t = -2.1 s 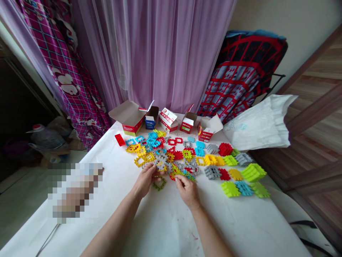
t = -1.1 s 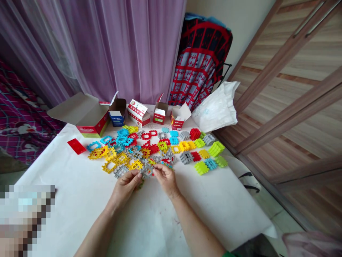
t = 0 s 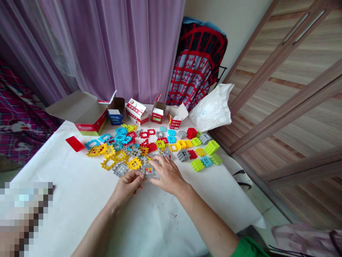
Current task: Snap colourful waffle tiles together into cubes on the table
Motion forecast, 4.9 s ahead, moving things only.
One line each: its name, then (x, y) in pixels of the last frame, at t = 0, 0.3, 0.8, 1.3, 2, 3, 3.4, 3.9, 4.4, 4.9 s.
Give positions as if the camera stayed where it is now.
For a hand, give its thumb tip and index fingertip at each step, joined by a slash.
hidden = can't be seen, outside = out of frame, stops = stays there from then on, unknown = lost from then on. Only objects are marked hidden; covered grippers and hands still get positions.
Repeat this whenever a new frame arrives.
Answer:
grey waffle tile: (149, 171) (151, 170) (192, 150) (185, 152) (185, 153) (181, 155) stops
grey waffle tile: (136, 152) (136, 152) (136, 152) (136, 152) (136, 152) (135, 150) (129, 159) (130, 165) (135, 168) (188, 151)
left hand: (146, 174)/(143, 179) (148, 177)/(147, 180) (141, 170)/(140, 172) (138, 168)/(137, 170) (136, 167)/(135, 170) (109, 160)/(111, 162) (122, 160)/(127, 161) (128, 165)/(128, 165) (131, 166)/(131, 166) (129, 163)/(132, 164)
right hand: (151, 179)/(149, 163) (155, 177)/(151, 166) (195, 156)/(188, 145) (191, 157)/(182, 148) (192, 158)/(183, 147) (139, 155)/(139, 149) (138, 158)/(135, 159) (137, 173)/(135, 169) (140, 174)/(139, 166) (189, 154)/(196, 151)

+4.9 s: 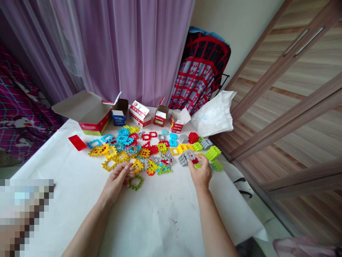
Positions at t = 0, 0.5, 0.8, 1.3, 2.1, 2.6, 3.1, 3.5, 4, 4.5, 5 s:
left hand: (131, 165)/(133, 166) (131, 165)/(133, 165) (132, 165)/(133, 166) (132, 165)/(133, 165) (133, 166)/(133, 165) (132, 166)/(132, 166) (116, 161)/(118, 160) (115, 162)/(118, 159) (117, 161)/(120, 159) stops
right hand: (190, 159)/(197, 156) (188, 159)/(195, 156) (187, 159)/(194, 156) (187, 160)/(193, 156) (187, 161)/(192, 156) (189, 162)/(192, 158) (170, 174)/(166, 174) (172, 173)/(170, 172) (184, 171)/(187, 164) stops

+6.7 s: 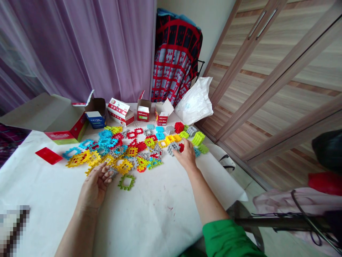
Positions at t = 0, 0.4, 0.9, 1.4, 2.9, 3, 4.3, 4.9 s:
left hand: (103, 166)/(105, 164) (103, 166)/(105, 164) (104, 166)/(106, 164) (103, 167)/(105, 164) (162, 146)/(164, 146) (163, 146)/(165, 146) (165, 145)/(167, 147) (165, 144)/(170, 145)
right hand: (174, 150)/(181, 139) (170, 149)/(179, 138) (170, 148)/(177, 138) (169, 149)/(176, 139) (182, 147)/(179, 145) stops

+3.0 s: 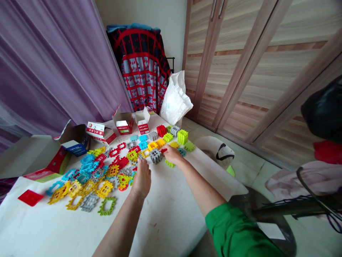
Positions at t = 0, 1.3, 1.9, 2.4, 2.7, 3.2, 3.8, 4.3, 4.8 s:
left hand: (138, 159)/(146, 156) (141, 157)/(150, 156) (142, 156)/(152, 154) (141, 161)/(152, 159) (115, 182)/(121, 179) (107, 193)/(106, 185) stops
right hand: (165, 153)/(161, 150) (165, 152)/(161, 150) (164, 153)/(161, 152) (168, 153)/(163, 150) (165, 166)/(161, 164) (155, 172)/(155, 163) (156, 171)/(156, 165) (159, 169)/(160, 158) (157, 170)/(158, 161)

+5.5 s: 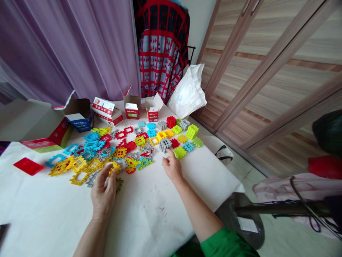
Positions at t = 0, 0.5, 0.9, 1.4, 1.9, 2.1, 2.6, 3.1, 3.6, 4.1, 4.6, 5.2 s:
right hand: (164, 158)/(165, 150) (165, 157)/(167, 149) (166, 156)/(170, 146) (166, 156)/(169, 147) (166, 157)/(167, 149) (164, 158)/(164, 150) (164, 158)/(164, 150) (163, 159)/(164, 149) (170, 148)/(157, 138) (169, 147)/(152, 140) (170, 146)/(153, 140) (171, 145)/(157, 137)

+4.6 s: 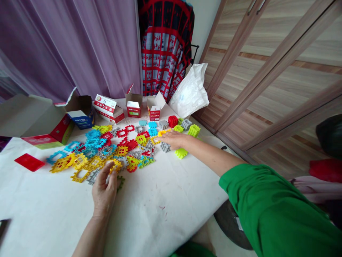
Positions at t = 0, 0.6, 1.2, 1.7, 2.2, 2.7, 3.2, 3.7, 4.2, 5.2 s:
right hand: (171, 146)/(154, 139) (173, 145)/(159, 137) (153, 159)/(157, 146) (152, 156)/(155, 145) (152, 156)/(154, 146) (155, 157)/(159, 149) (160, 162)/(160, 160) (169, 154)/(175, 143) (165, 152)/(167, 144) (159, 161)/(160, 149)

